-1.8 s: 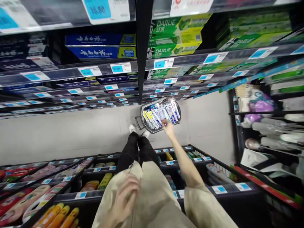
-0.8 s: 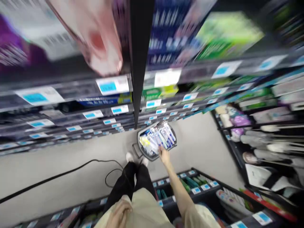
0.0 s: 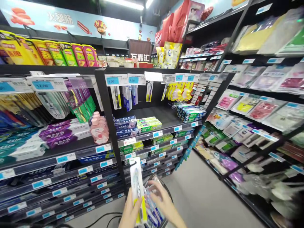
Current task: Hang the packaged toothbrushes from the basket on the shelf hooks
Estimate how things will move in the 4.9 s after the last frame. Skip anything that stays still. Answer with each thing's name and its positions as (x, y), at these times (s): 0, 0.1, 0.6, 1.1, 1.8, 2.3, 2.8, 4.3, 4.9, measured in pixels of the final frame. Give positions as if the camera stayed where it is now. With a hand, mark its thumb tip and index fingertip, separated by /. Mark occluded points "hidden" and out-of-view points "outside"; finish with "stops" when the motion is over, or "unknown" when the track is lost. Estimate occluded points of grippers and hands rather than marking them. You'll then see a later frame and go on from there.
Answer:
white and yellow toothbrush pack: (138, 191) (148, 176) (181, 150) (181, 149) (195, 123) (191, 96) (186, 94) hidden hidden
right hand: (149, 194)/(148, 182) (153, 200)/(150, 186) (192, 173)/(185, 162) (189, 171)/(183, 162) (202, 133)/(194, 130) (200, 109)/(191, 105) (193, 101)/(183, 100) (167, 202)/(166, 203) (156, 180)/(152, 180)

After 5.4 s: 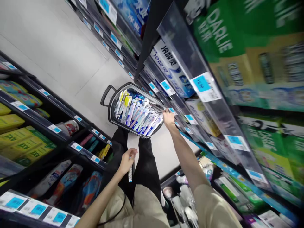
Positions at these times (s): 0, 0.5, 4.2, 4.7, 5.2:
left hand: (136, 152)/(137, 152) (159, 185)/(153, 165) unknown

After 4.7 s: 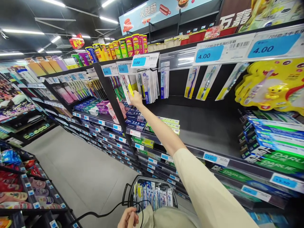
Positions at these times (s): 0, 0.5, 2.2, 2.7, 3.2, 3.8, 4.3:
white and yellow toothbrush pack: hidden hidden hidden hidden (140, 197) (138, 195) (146, 189)

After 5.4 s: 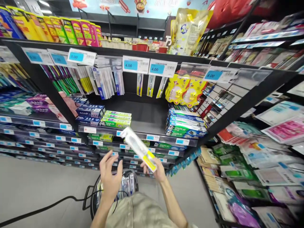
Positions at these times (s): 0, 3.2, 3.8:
white and yellow toothbrush pack: (139, 149) (159, 88) hidden
left hand: (121, 161)/(119, 154) (125, 201)/(128, 198) (116, 207)/(121, 203)
right hand: (152, 158)/(143, 164) (158, 94)/(159, 95) (105, 172)/(107, 169)

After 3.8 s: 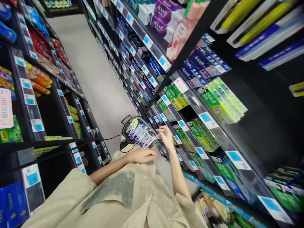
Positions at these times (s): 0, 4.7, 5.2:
right hand: (162, 129)/(163, 127) outside outside

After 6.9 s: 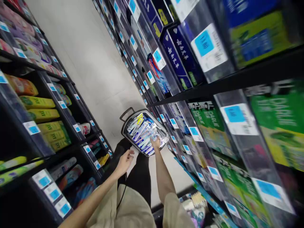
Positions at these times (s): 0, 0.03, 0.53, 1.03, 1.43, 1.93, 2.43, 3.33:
pale blue toothbrush pack: (151, 133) (151, 133) (153, 135) (153, 177) outside hidden hidden hidden
left hand: (132, 157)/(135, 152) (130, 157)/(133, 153) (130, 162)/(133, 158) (142, 190)/(145, 179) outside unknown

